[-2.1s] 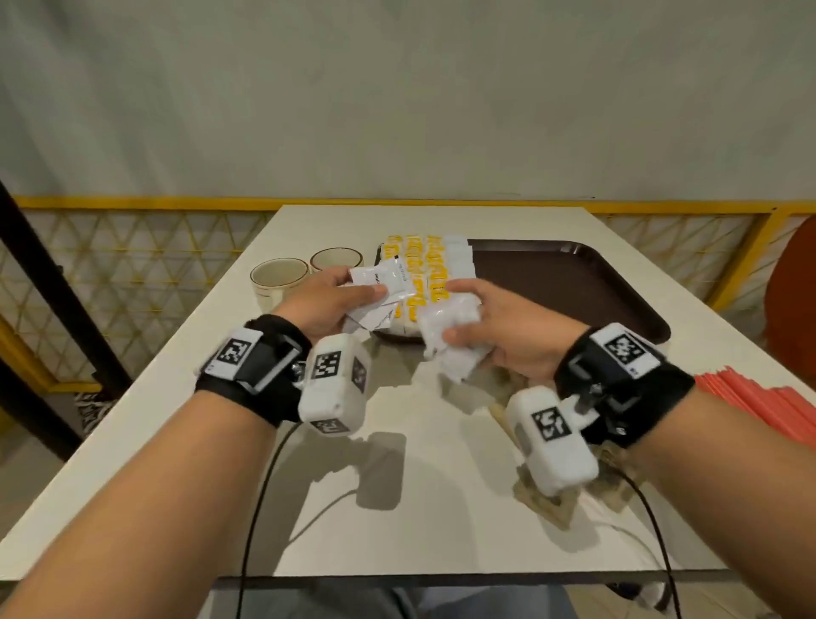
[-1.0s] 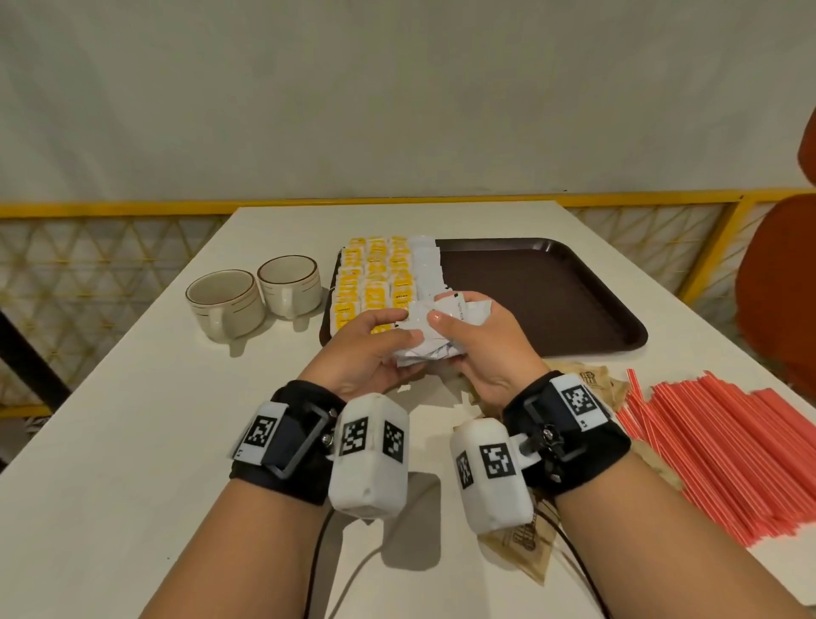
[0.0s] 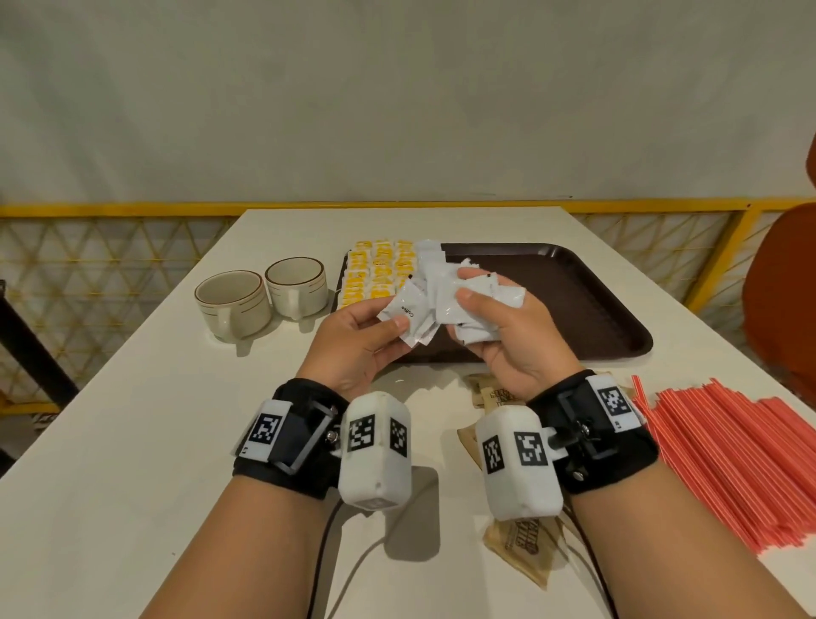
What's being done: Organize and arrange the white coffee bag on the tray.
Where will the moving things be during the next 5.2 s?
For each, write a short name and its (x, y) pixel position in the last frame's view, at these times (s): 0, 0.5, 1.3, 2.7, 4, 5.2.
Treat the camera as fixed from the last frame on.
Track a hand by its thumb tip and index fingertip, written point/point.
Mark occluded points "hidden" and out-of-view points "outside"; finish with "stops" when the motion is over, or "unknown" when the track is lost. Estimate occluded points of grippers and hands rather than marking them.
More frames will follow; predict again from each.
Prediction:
bunch of white coffee sachets: (446, 301) (446, 324) (456, 308) (426, 318) (417, 334) (437, 334)
left hand: (402, 321)/(404, 300) (410, 327)/(410, 300) (346, 294)/(361, 286) (412, 303)/(403, 285) (379, 300)/(384, 283) (360, 297)/(354, 287)
right hand: (459, 295)/(458, 272) (445, 316)/(440, 294) (457, 297)/(455, 276) (435, 310)/(427, 287) (414, 328)/(398, 305) (428, 335)/(413, 314)

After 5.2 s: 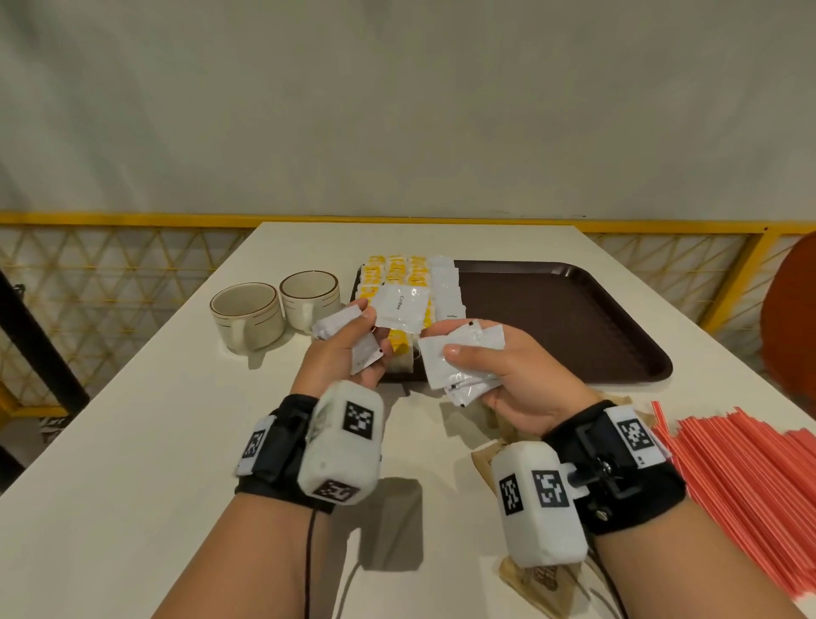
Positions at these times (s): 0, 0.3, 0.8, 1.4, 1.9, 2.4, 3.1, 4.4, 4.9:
bunch of white coffee sachets: (453, 354) (442, 359) (436, 356) (439, 344) (423, 356) (436, 358) (435, 359) (449, 338) (433, 341)
left hand: (375, 313)/(370, 303) (413, 346)/(423, 327) (404, 298)/(430, 308) (433, 333)/(425, 312) (406, 316)/(409, 311) (404, 321)/(403, 311) (452, 362)/(441, 336) (375, 306)/(377, 312) (440, 337)/(417, 321)
right hand: (444, 354)/(429, 332) (440, 356)/(423, 327) (435, 352)/(419, 328) (442, 337)/(433, 330) (436, 354)/(437, 339) (446, 330)/(435, 323) (448, 328)/(444, 332) (453, 344)/(453, 309) (457, 345)/(439, 318)

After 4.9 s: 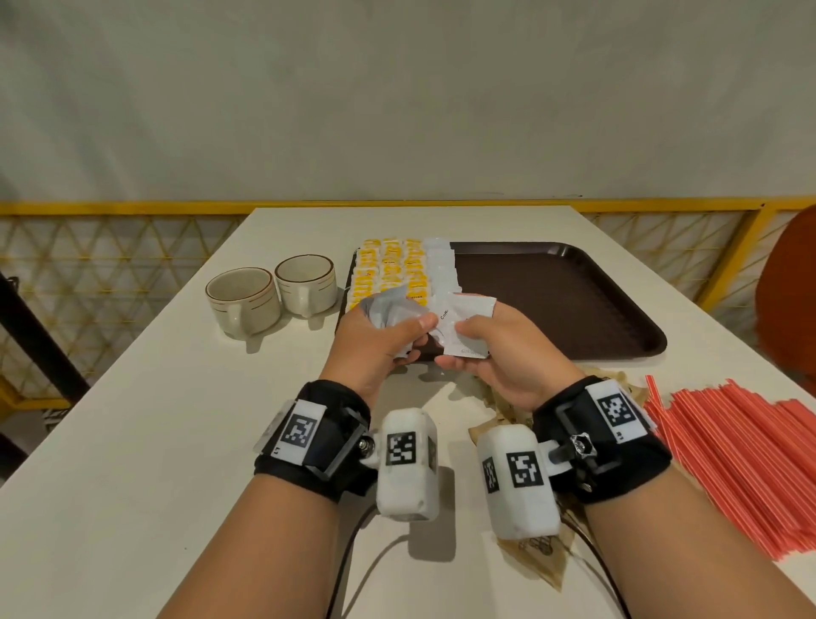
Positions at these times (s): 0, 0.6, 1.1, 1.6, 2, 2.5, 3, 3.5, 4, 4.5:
bunch of white coffee sachets: (428, 320) (427, 320) (421, 308) (414, 321) (426, 329) (410, 344) (408, 330) (403, 315) (415, 325) (354, 308)
left hand: (435, 316)/(412, 302) (450, 316)/(419, 291) (410, 310)/(394, 290) (423, 317)/(429, 296) (415, 288)/(446, 308) (418, 292)/(440, 312) (391, 272)/(434, 301) (426, 328)/(430, 306) (449, 343)/(444, 309) (383, 278)/(385, 290)
right hand: (453, 323)/(434, 297) (435, 344)/(441, 304) (459, 297)/(443, 292) (449, 316)/(438, 297) (438, 318)/(444, 298) (407, 334)/(409, 282) (398, 372)/(378, 292) (423, 362)/(393, 273) (433, 317)/(424, 303) (473, 255)/(473, 252)

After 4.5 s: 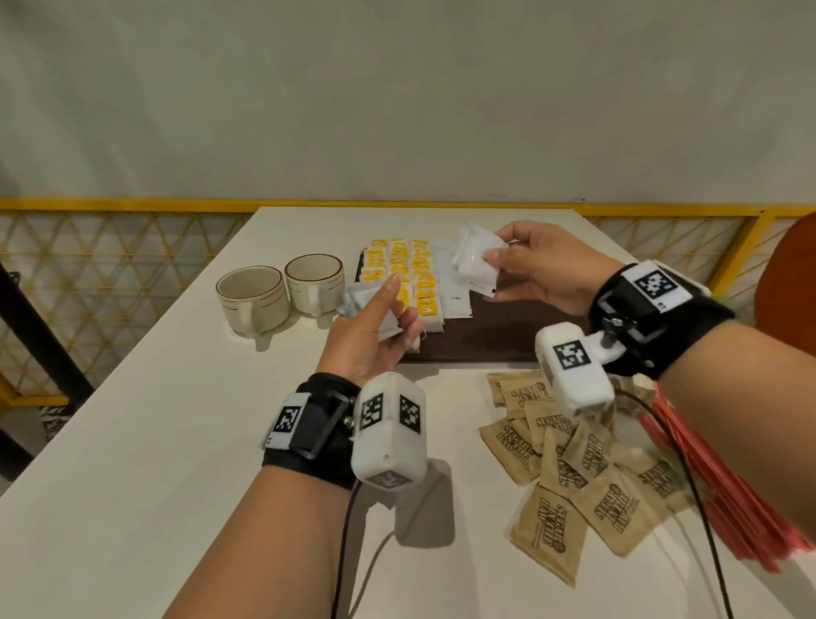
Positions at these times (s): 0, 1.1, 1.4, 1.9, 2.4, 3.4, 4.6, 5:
bunch of white coffee sachets: (369, 308) (374, 305) (373, 305) (376, 306) (408, 312) (436, 258) (426, 269) (440, 290)
left hand: (398, 278)/(399, 290) (402, 281)/(403, 291) (403, 282)/(403, 290) (404, 282)/(406, 290) (385, 268)/(436, 297) (452, 290)/(442, 283) (452, 291)/(449, 292) (464, 305)/(466, 303)
right hand: (486, 257)/(486, 254) (478, 321)/(475, 300) (472, 322)/(471, 304) (471, 322)/(473, 302) (432, 279)/(424, 262) (487, 311)/(478, 294) (489, 334)/(482, 305) (486, 334)/(477, 304)

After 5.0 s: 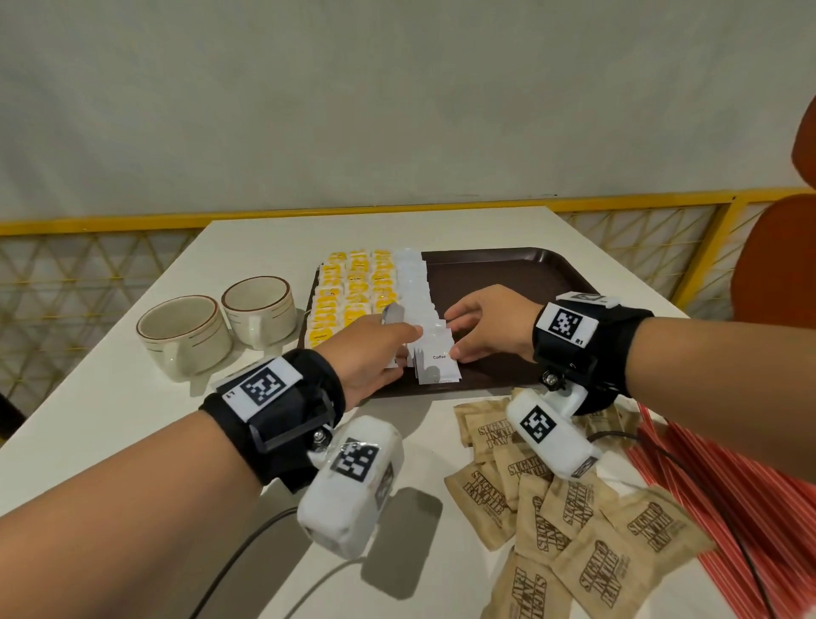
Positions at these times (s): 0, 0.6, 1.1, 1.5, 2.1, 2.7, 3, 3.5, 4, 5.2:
bunch of white coffee sachets: (394, 316) (395, 316) (382, 320) (390, 317) (384, 316) (374, 291) (396, 314) (431, 351) (433, 355) (430, 358)
left hand: (423, 331)/(424, 329) (425, 329)/(431, 321) (413, 333)/(413, 336) (419, 329)/(422, 324) (414, 324)/(414, 322) (398, 289)/(401, 290) (404, 277)/(417, 253) (415, 329)/(423, 331) (385, 327)/(411, 326) (396, 349)/(417, 338)
right hand: (452, 359)/(442, 323) (448, 356)/(439, 329) (452, 368)/(443, 334) (443, 354)/(439, 325) (440, 354)/(438, 325) (446, 304)/(440, 287) (406, 296)/(395, 270) (434, 354)/(434, 349) (441, 359)/(437, 338) (445, 359)/(447, 342)

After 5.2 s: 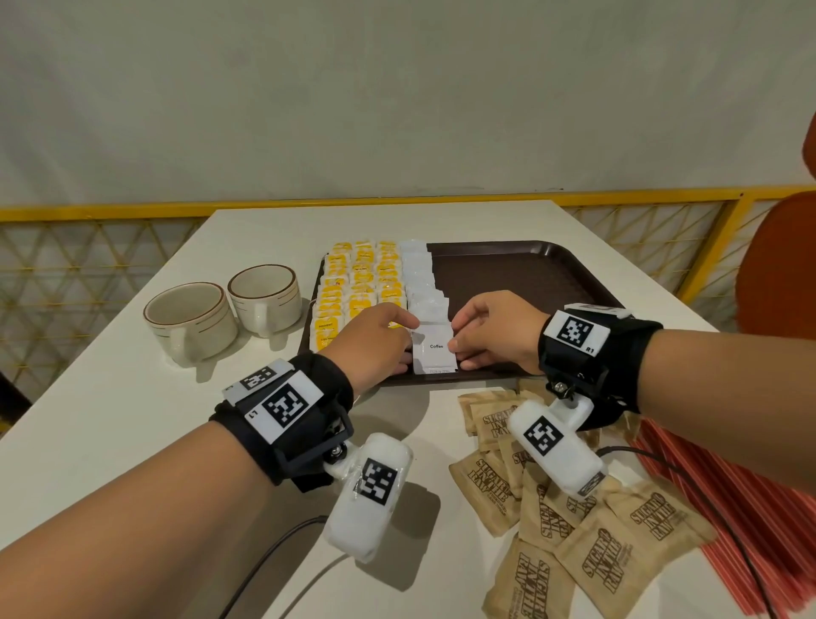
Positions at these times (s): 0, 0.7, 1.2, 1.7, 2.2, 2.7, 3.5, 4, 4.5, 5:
left hand: (401, 338)/(423, 328) (403, 329)/(423, 319) (400, 331)/(418, 318) (397, 316)/(413, 303) (408, 297)/(402, 297) (414, 277)/(404, 269) (414, 271)/(401, 268) (414, 269)/(401, 264) (411, 262)/(427, 268) (425, 306)/(429, 309)
right hand: (450, 349)/(452, 332) (449, 343)/(451, 326) (455, 345)/(452, 332) (456, 330)/(443, 307) (461, 327)/(440, 306) (441, 330)/(431, 302) (436, 336)/(424, 314) (436, 331)/(427, 307) (450, 337)/(442, 312) (457, 336)/(449, 308)

